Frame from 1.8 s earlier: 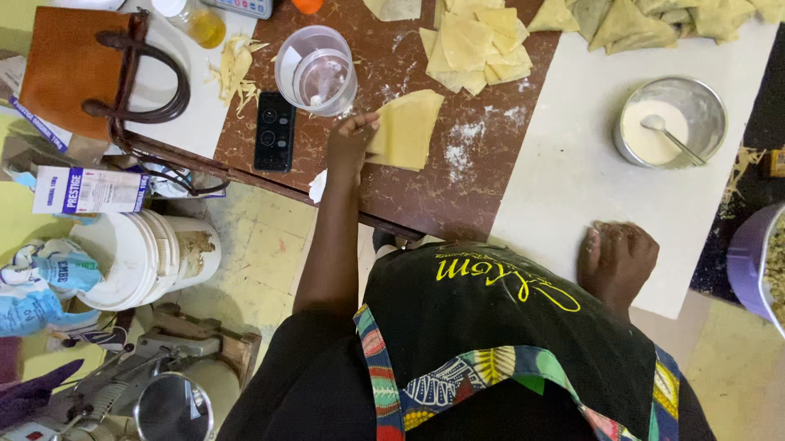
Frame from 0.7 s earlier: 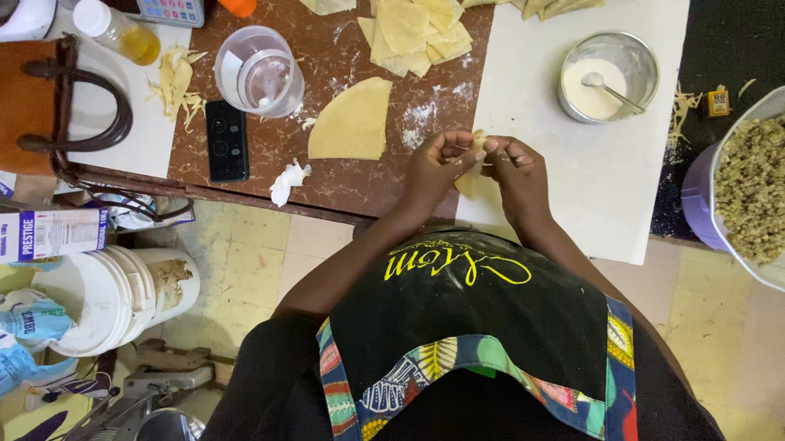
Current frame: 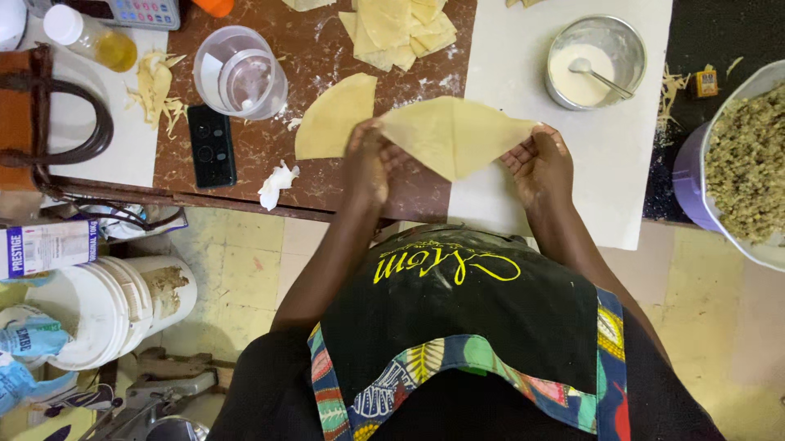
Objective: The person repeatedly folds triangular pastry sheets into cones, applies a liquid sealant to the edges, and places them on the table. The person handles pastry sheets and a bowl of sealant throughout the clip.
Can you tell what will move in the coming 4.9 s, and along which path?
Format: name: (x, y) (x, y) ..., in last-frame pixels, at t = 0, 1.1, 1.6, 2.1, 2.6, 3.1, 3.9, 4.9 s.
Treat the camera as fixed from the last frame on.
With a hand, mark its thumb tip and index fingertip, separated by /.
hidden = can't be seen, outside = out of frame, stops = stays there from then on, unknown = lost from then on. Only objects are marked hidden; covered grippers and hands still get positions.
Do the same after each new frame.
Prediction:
fan-shaped pastry sheet: (478, 135) (501, 178) (495, 165) (495, 161) (488, 165) (487, 166) (499, 164) (498, 165)
fan-shaped pastry sheet: (423, 135) (364, 126) stops
left hand: (381, 127)/(383, 120) (478, 190)/(483, 181) (454, 147)/(470, 131) (473, 176)/(481, 162) (479, 171)/(475, 150) stops
right hand: (534, 129)/(535, 128) (552, 152)/(547, 149) (585, 101)/(598, 85) (550, 109)/(597, 101) (489, 166)/(505, 135) (487, 174)/(502, 138) (557, 99)/(592, 101) (524, 173)/(539, 150)

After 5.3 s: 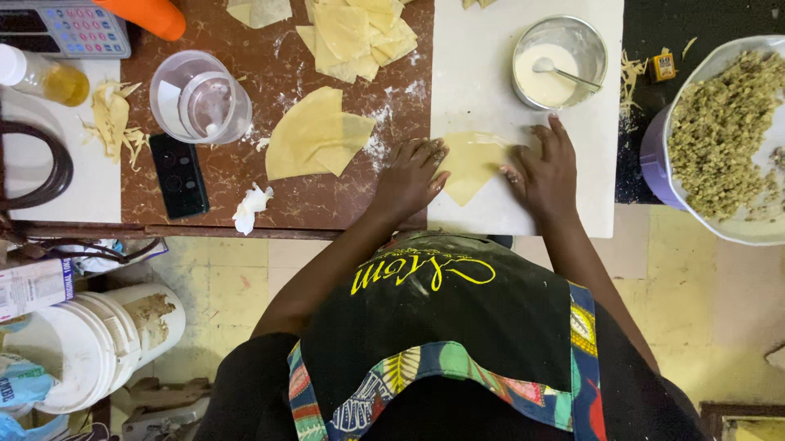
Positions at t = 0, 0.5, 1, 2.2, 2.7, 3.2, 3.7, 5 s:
left hand: (447, 171)/(445, 151) (446, 171)/(445, 151) (446, 172)/(445, 152) (422, 156)/(418, 151) (437, 154)/(432, 146) (442, 150)/(457, 139) (454, 145)/(453, 142) (452, 146)/(449, 130)
right hand: (495, 166)/(511, 150) (481, 163)/(494, 135) (464, 166)/(482, 133) (472, 173)/(498, 143) (487, 152)/(497, 143) (475, 163)/(481, 145) (501, 153)/(515, 140) (481, 168)/(481, 149)

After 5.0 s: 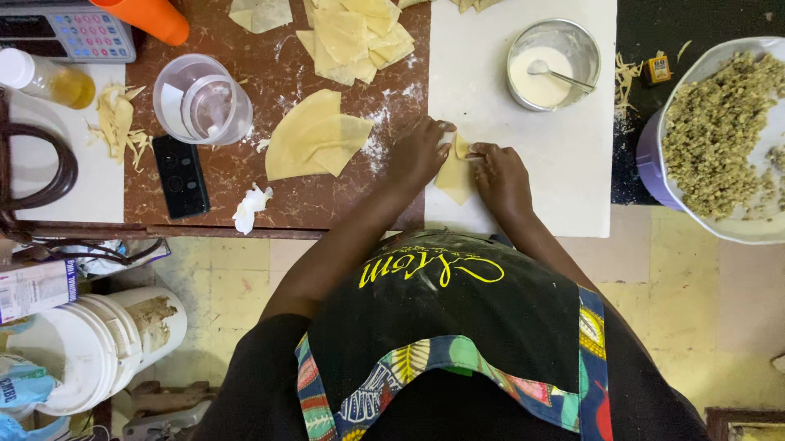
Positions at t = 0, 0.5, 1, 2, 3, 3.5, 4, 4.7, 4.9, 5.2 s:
fan-shaped pastry sheet: (330, 138) (330, 138) (330, 138) (330, 138) (330, 141) (452, 192) (471, 178) (470, 177) (460, 179) (467, 180)
left hand: (448, 147)/(445, 132) (449, 145)/(447, 140) (453, 143)/(454, 134) (306, 39)/(296, 15) (310, 147)/(308, 141) (430, 181)/(443, 153) (439, 163)/(440, 143) (439, 173)/(443, 163) stops
right hand: (477, 168)/(477, 149) (474, 171)/(472, 152) (467, 202)/(463, 196) (508, 188)/(511, 175) (518, 187)/(523, 179) (487, 159)/(464, 157) (536, 132)/(544, 114) (509, 143)/(525, 133) (470, 182)/(480, 150) (484, 185)/(503, 161)

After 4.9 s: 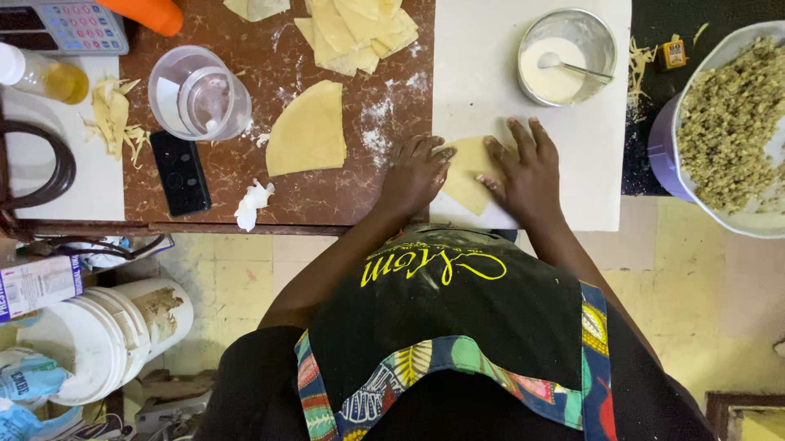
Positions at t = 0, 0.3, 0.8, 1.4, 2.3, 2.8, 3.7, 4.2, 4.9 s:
left hand: (447, 166)/(450, 156) (445, 167)/(452, 156) (445, 165)/(452, 153) (444, 167)/(450, 155) (445, 167)/(450, 156) (446, 164)/(451, 155) (445, 165)/(449, 156) (439, 160)/(436, 153) (451, 158)/(455, 138)
right hand: (478, 176)/(489, 142) (493, 179)/(512, 153) (502, 183)/(518, 157) (489, 182)/(500, 153) (469, 172)/(485, 142) (459, 178)/(473, 143) (458, 176)/(473, 145) (481, 181)/(507, 152) (464, 162)/(479, 146)

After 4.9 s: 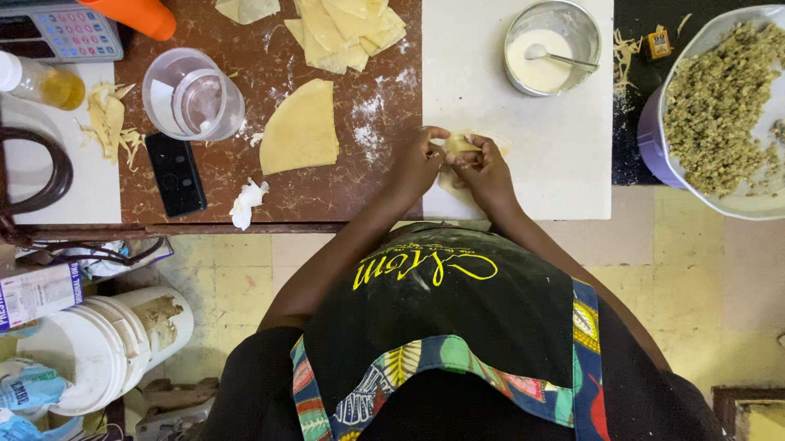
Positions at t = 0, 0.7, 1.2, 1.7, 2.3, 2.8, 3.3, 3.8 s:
right hand: (455, 156)/(470, 140) (467, 169)/(475, 149) (505, 149)/(518, 129) (505, 146)/(511, 127) (477, 164)/(478, 149) (472, 171)/(469, 151) (469, 175)/(467, 153) (463, 195)/(458, 180)

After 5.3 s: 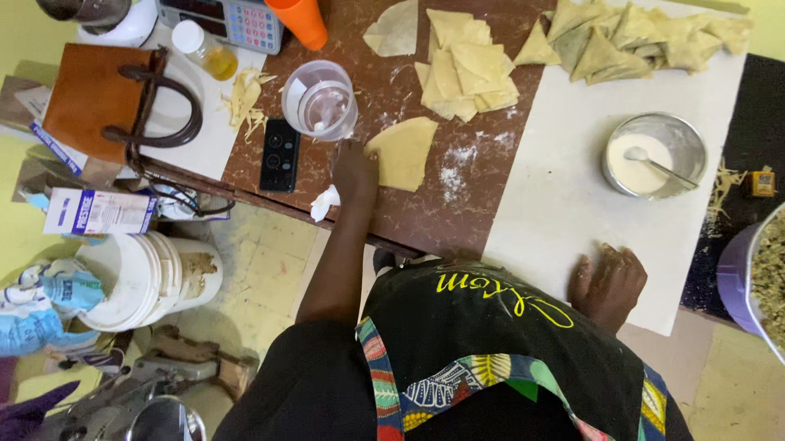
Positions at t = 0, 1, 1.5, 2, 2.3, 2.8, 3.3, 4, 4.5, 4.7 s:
fan-shaped pastry sheet: (404, 153) (404, 153) (402, 157) (532, 208) (539, 212) (543, 219) stops
left hand: (373, 151)/(358, 132) (368, 145)/(369, 148) (395, 159)/(395, 160) (522, 222)/(534, 203) (505, 226)/(508, 218) (512, 247)/(516, 231) (519, 228)/(519, 206) stops
right hand: (580, 264)/(598, 252) (585, 264)/(601, 253) (582, 262)/(600, 254) (579, 218)/(580, 214) (570, 218)/(598, 207) (604, 178)/(627, 178) (565, 219)/(592, 207) (538, 231)/(559, 203) (554, 233)/(574, 206) (564, 240)/(581, 220)

